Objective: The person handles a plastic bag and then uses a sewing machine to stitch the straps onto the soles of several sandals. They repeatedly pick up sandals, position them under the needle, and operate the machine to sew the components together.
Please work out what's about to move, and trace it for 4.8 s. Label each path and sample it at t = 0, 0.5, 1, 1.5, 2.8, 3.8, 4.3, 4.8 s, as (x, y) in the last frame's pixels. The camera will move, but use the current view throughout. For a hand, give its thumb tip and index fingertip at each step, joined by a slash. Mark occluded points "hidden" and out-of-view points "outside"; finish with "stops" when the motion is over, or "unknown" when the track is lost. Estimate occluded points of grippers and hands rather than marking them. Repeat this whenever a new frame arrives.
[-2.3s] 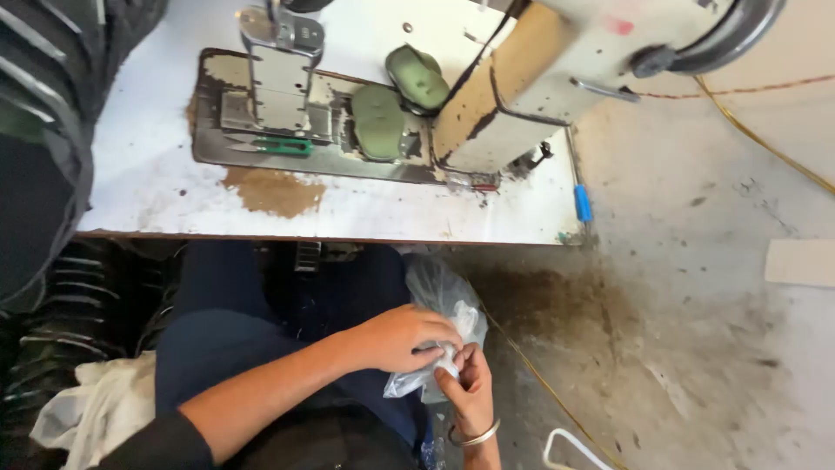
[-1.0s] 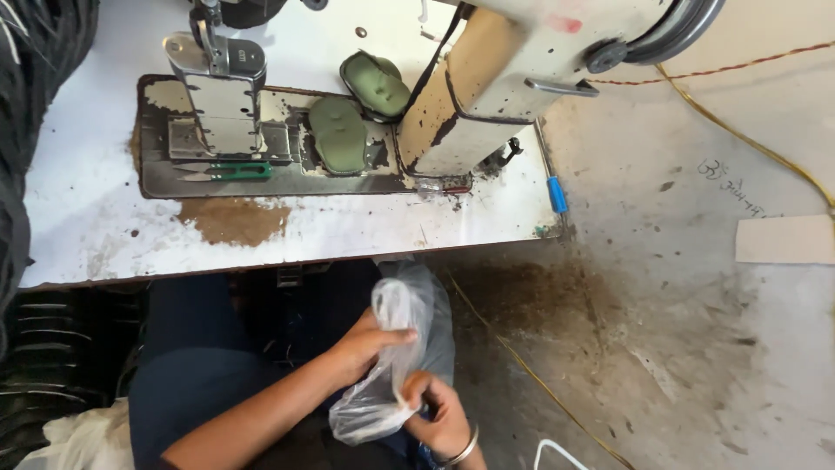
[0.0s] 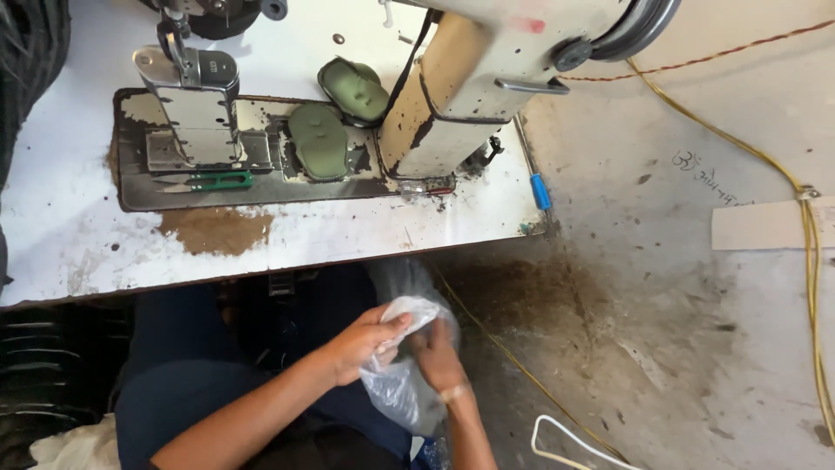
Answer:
clear plastic bag: (407, 352) (464, 321) (416, 316) (415, 317) (408, 315) (424, 279) (439, 254) (410, 295)
left hand: (406, 319)/(417, 318) (415, 309)/(415, 318) (351, 234)/(325, 219) (433, 253)/(422, 248) (405, 260)/(411, 240) (362, 259)/(383, 230) (373, 262)/(395, 236) (355, 280)/(365, 261)
right hand: (415, 334)/(412, 319) (462, 331)/(486, 323) (471, 288)/(459, 289) (465, 253)/(457, 242) (409, 203)/(415, 195) (426, 248)/(452, 246) (441, 234)/(449, 221) unknown

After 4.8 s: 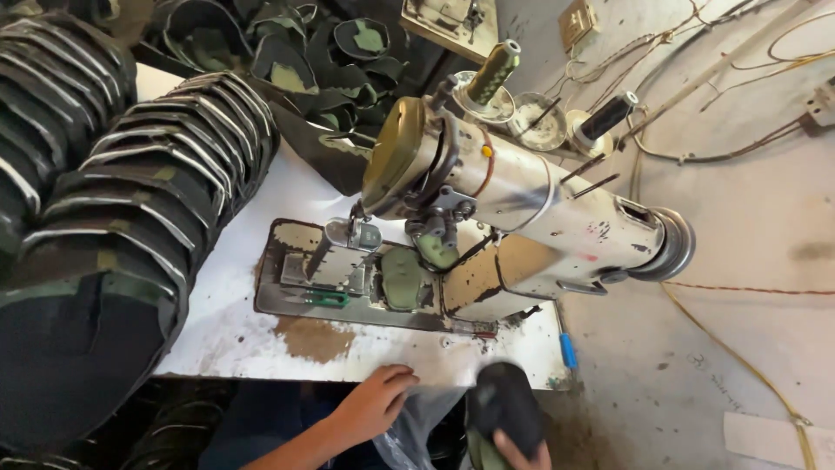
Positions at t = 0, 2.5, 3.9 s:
black and green shoe upper: (85, 339) (310, 341) (311, 348)
left hand: (403, 399)/(416, 382) (228, 343)/(240, 334) (264, 351)/(265, 327)

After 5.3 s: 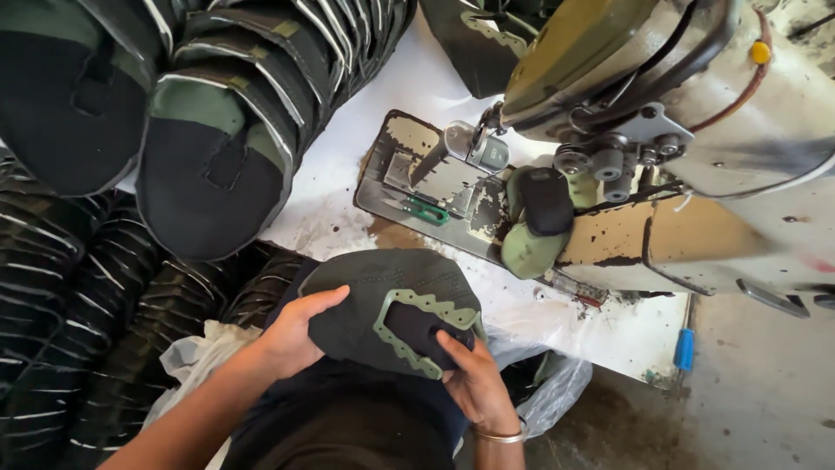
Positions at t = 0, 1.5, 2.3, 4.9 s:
black and green shoe upper: (389, 313) (465, 126) (464, 118) (461, 45)
black shoe tongue: (424, 332) (496, 189) (490, 172) hidden
left hand: (341, 289)/(371, 289) (425, 130)/(437, 124) (446, 187)/(444, 172) (450, 75)/(420, 63)
right hand: (445, 335)/(434, 313) (561, 177)/(529, 166) (728, 273)/(759, 279) outside

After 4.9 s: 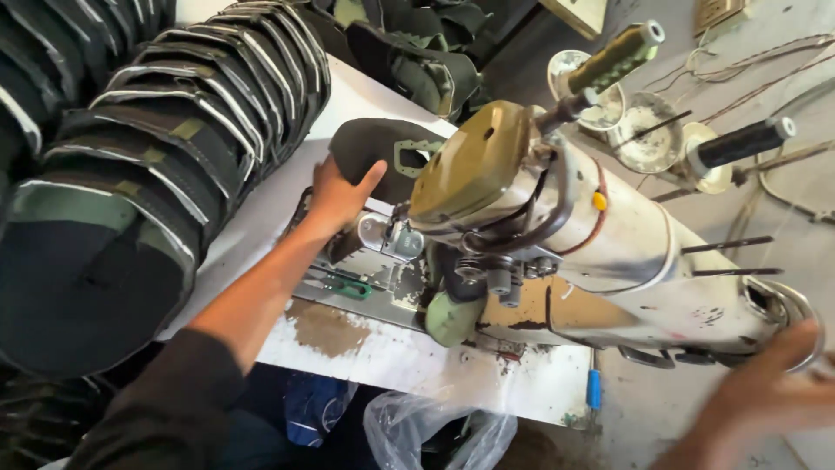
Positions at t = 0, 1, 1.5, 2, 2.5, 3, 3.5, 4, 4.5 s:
black and green shoe upper: (389, 159) (373, 171) stops
black and green shoe upper: (89, 277) (117, 259) (179, 353) (312, 338) (323, 336) (313, 339) (316, 358) (318, 376) (315, 382)
black and green shoe upper: hidden hidden (140, 289) (140, 289) (112, 217) (131, 212) stops
black shoe tongue: (463, 277) (446, 363) (428, 380) (447, 387) (401, 390) (440, 376) (395, 380) (369, 400) (356, 399)
left hand: (377, 168)/(348, 152) (70, 359)/(38, 328) (85, 404)/(107, 376) (228, 363)/(227, 338) (224, 166)/(194, 129) (225, 356)/(206, 347) (255, 380)/(268, 349) (259, 390)/(293, 375) (259, 387)/(288, 378)
right hand: (770, 362)/(786, 361) (445, 377)/(453, 350) (442, 397)/(443, 367) (460, 407)/(454, 369) (410, 403)/(413, 376) (451, 387)/(452, 365) (398, 378)/(390, 367) (392, 402)/(377, 384) (381, 394)/(368, 370)

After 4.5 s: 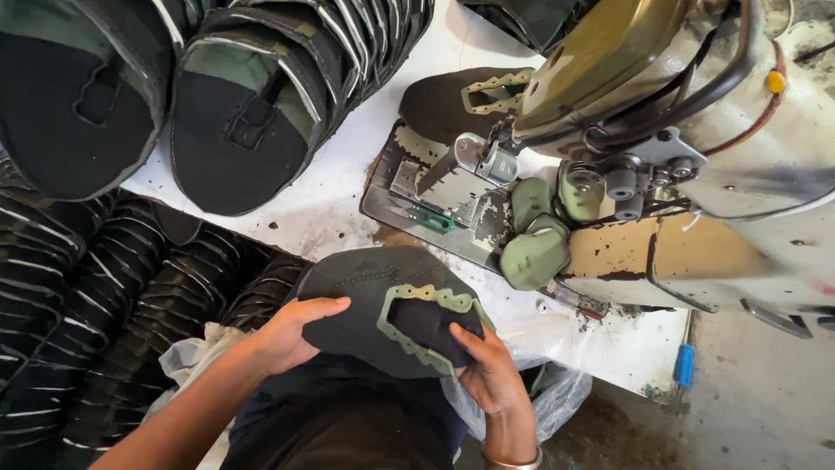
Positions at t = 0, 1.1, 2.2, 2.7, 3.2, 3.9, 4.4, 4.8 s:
black and green shoe upper: (391, 311) (391, 316) (457, 180) (460, 171) (450, 165) (455, 166) (467, 162) (473, 151)
black shoe tongue: (431, 329) (425, 332) (504, 195) (508, 187) (497, 175) (500, 173) hidden hidden
left hand: (342, 301)/(368, 298) (349, 307)/(372, 297) (433, 138)/(450, 133) (437, 138)/(451, 130) (448, 184)/(444, 169) (450, 179)/(447, 160) (462, 165)/(457, 142) (469, 155)/(466, 139)
right hand: (457, 326)/(444, 303) (459, 316)/(436, 306) (576, 181)/(550, 170) (568, 172)/(535, 161) (689, 264)/(725, 267) (725, 289)/(735, 292) (683, 298)/(694, 301) outside

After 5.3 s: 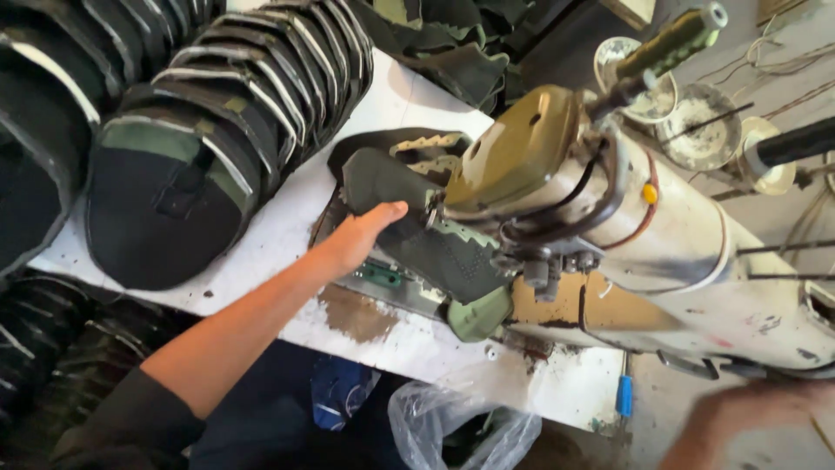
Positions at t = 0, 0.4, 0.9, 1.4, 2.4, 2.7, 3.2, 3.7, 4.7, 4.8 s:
black and green shoe upper: (420, 222) (420, 157) (394, 149) stops
black and green shoe upper: (26, 183) (26, 183) (26, 183) (26, 183) outside (210, 321) (328, 346) (334, 362) stops
black shoe tongue: hidden hidden hidden (473, 284) (465, 333) (460, 360) (406, 381) (384, 384) (377, 381) (377, 381)
left hand: (399, 204)/(414, 205) (414, 165)/(418, 152) (336, 287)/(358, 292) outside outside (66, 320)/(71, 293) (263, 344)/(275, 319) (283, 360)/(316, 348) (296, 363)/(318, 347) (295, 362)/(318, 346)
right hand: (826, 388)/(810, 377) outside (564, 330)/(580, 334) (460, 313)/(480, 292) (494, 348)/(473, 330) (488, 372)/(479, 346) (417, 379)/(410, 364) (403, 391)/(392, 371) (393, 380)/(379, 360) (392, 380)/(378, 359)

